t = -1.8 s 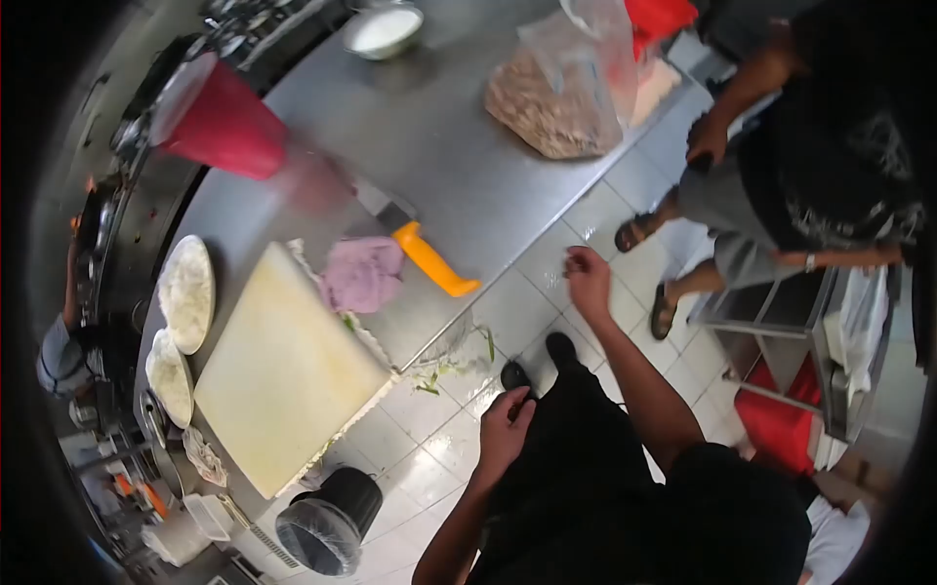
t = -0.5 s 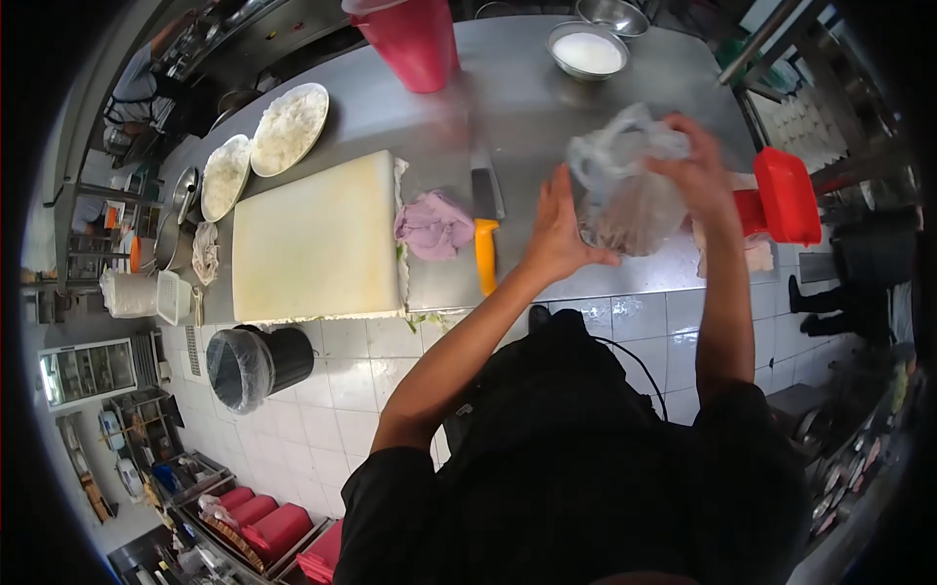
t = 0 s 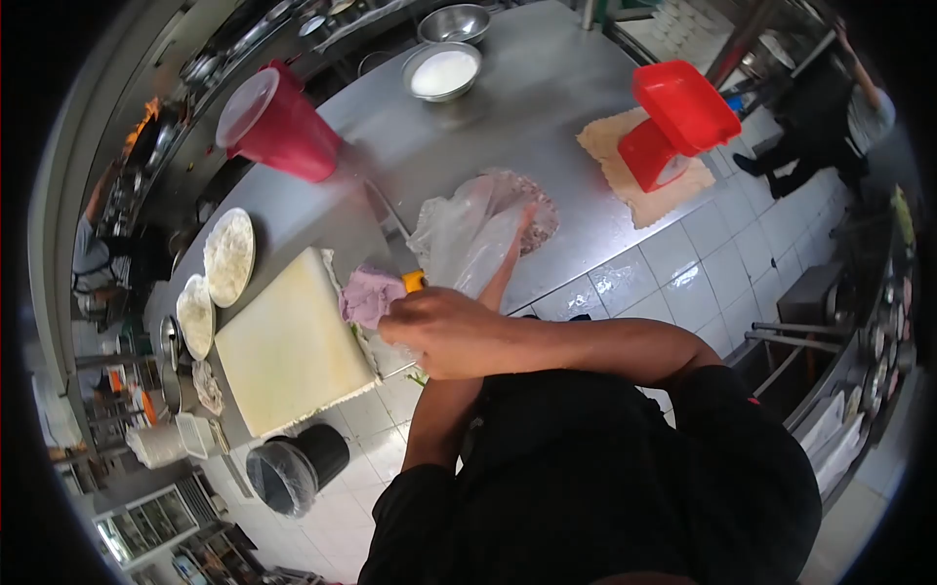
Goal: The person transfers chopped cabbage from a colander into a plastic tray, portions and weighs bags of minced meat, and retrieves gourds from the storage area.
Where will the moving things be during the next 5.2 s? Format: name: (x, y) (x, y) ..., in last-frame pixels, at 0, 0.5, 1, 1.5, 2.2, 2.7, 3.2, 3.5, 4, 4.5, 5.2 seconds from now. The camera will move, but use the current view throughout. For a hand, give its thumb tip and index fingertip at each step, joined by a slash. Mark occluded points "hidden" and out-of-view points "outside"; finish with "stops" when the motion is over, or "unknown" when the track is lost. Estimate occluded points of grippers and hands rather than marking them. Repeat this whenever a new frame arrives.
clear plastic bag of minced meat: (495, 222) (504, 227) (489, 200) (509, 239) (472, 183) (488, 193) (486, 192) (485, 194) (500, 226) (669, 234) (817, 268)
left hand: (543, 201)/(496, 171) (494, 190)/(491, 175) (504, 165)/(506, 142) (509, 191)/(499, 169) (494, 186)/(500, 184) (494, 198)/(501, 196) (483, 191)/(500, 191) (484, 195)/(488, 182) (497, 215)/(483, 192) (723, 295)/(707, 284) (856, 271)/(858, 272)
right hand: (420, 339)/(404, 332) (621, 137)/(624, 123) (602, 316)/(595, 310) (602, 184)/(607, 182) (503, 224)/(505, 208) (515, 202)/(515, 204) (494, 228)/(496, 209) (501, 244)/(500, 229) (507, 242)/(508, 226) (777, 334)/(783, 327) (852, 296)/(834, 284)

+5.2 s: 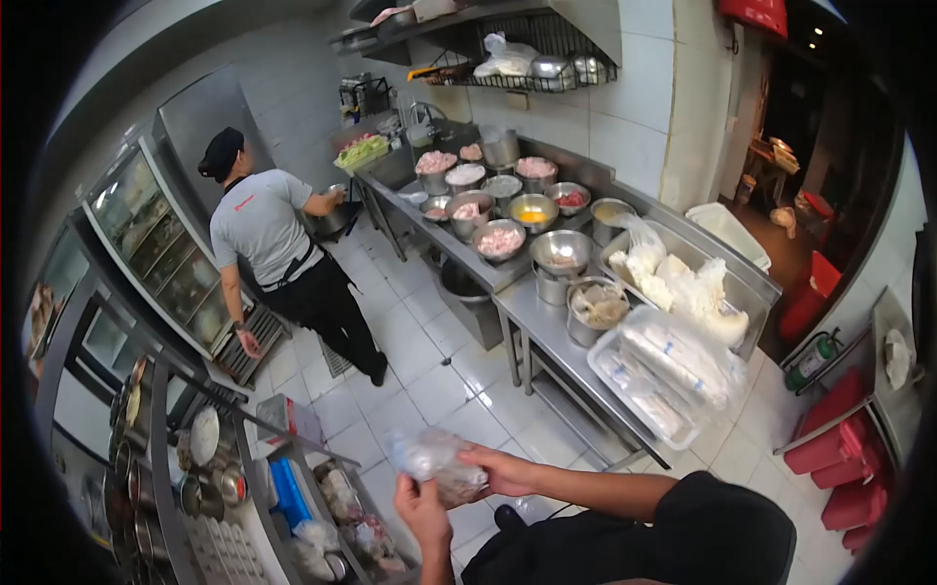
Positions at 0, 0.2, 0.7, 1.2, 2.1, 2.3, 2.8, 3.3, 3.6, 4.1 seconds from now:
clear plastic bag of minced meat: (442, 465) (477, 368) (468, 233) (430, 160) (350, 74) (350, 48) (387, 18) hidden hidden hidden
left hand: (427, 470)/(427, 464) (465, 376)/(466, 367) (471, 241)/(451, 227) (417, 165)/(429, 164) (344, 74)/(346, 74) (343, 49)/(346, 51) (391, 17)/(389, 14) (363, 52)/(366, 47) (365, 80)/(367, 76) (428, 198)/(432, 198)
right hand: (464, 450)/(455, 450) (502, 366)/(479, 368) (489, 243)/(481, 237) (427, 167)/(453, 150) (452, 168)/(460, 167) (426, 163)/(434, 162) (413, 154)/(421, 155) (416, 160)/(422, 155) (424, 173)/(433, 166) (393, 295)/(407, 298)

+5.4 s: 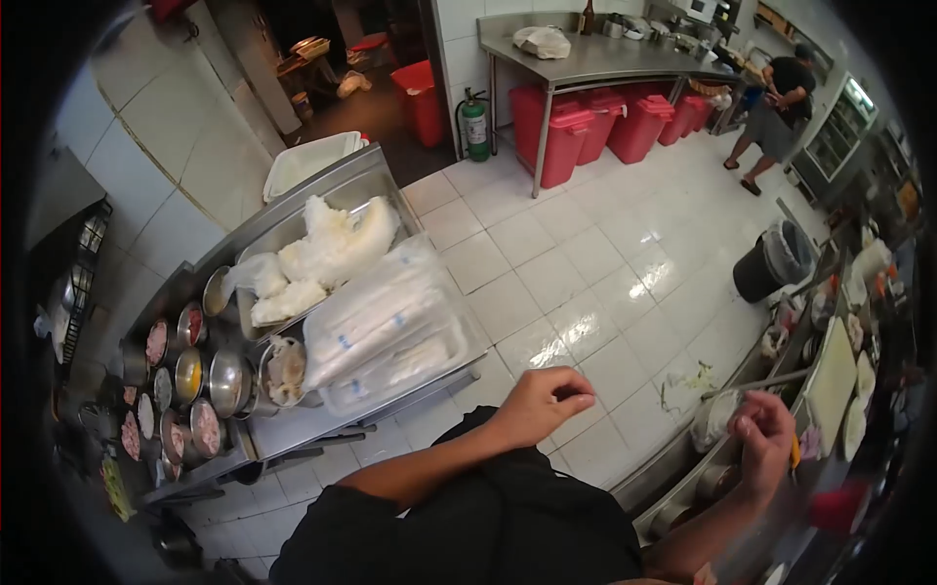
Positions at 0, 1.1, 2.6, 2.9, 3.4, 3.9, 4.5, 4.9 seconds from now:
left hand: (591, 399)/(589, 393) (554, 186)/(550, 187) (339, 72)/(336, 73) (340, 38)/(338, 37) (318, 50)/(318, 51) (345, 18)/(345, 18) (340, 20)/(339, 21) (341, 24)/(340, 25)
right hand: (740, 417)/(747, 392) (627, 89)/(623, 85) (381, 53)/(378, 54) (387, 46)/(386, 47) (365, 43)/(363, 43) (395, 38)/(394, 40) (359, 23)/(359, 24) (362, 28)/(362, 29)

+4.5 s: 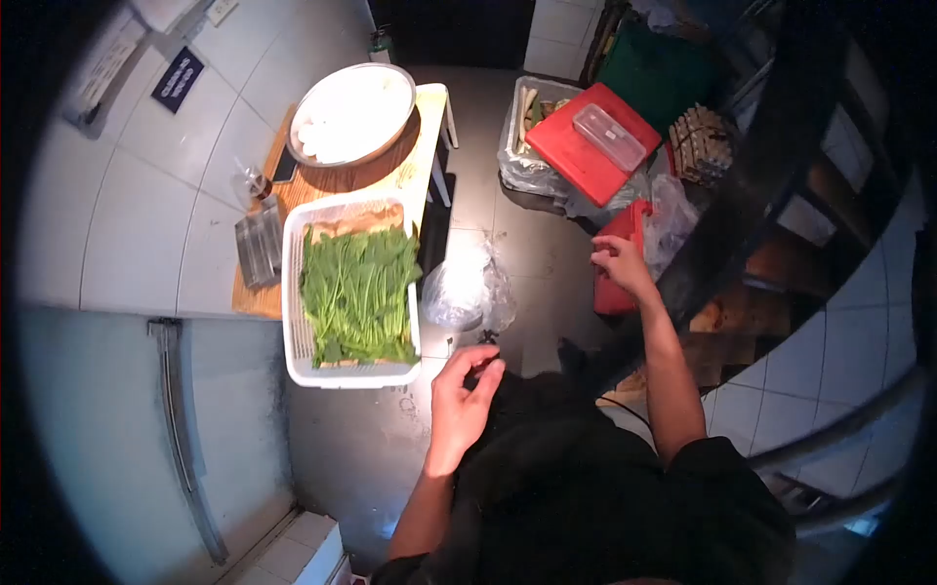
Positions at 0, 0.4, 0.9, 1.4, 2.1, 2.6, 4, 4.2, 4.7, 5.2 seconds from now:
long green ridged gourd: (539, 113) (539, 113) hidden hidden (565, 69) (529, 11) outside outside outside outside
left hand: (498, 364)/(494, 350) (524, 151)/(518, 145) (508, 181)/(502, 193) (506, 204)/(502, 216) (512, 186)/(508, 199) (496, 275)/(492, 281) outside outside outside outside
right hand: (596, 252)/(593, 238) (590, 133)/(587, 133) (543, 99)/(544, 101) (531, 100)/(532, 102) (556, 67)/(565, 64) outside outside outside outside outside

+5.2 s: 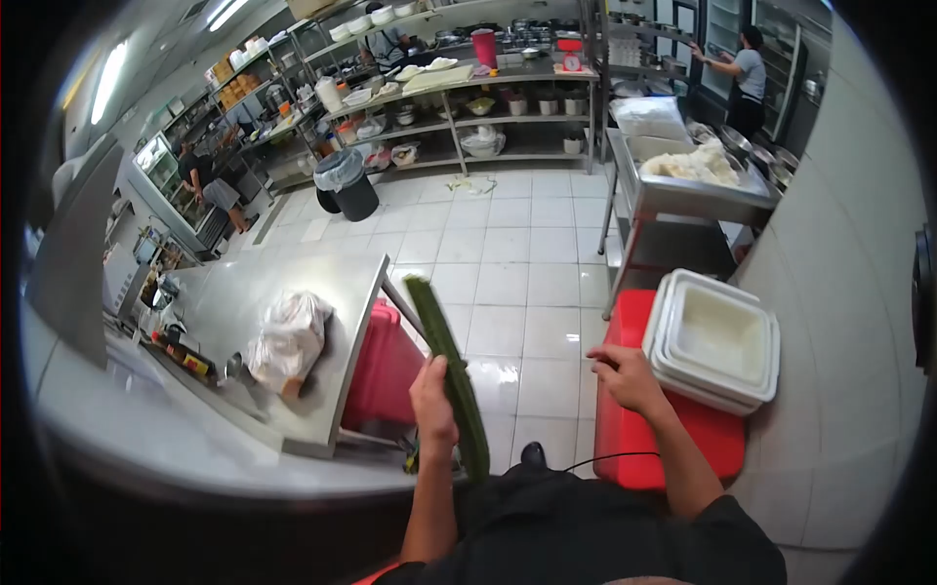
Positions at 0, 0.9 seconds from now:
long green ridged gourd: (454, 377) (367, 157)
left hand: (436, 354)/(455, 352) (368, 148)/(359, 151)
right hand: (598, 360)/(594, 351) (493, 160)/(492, 160)

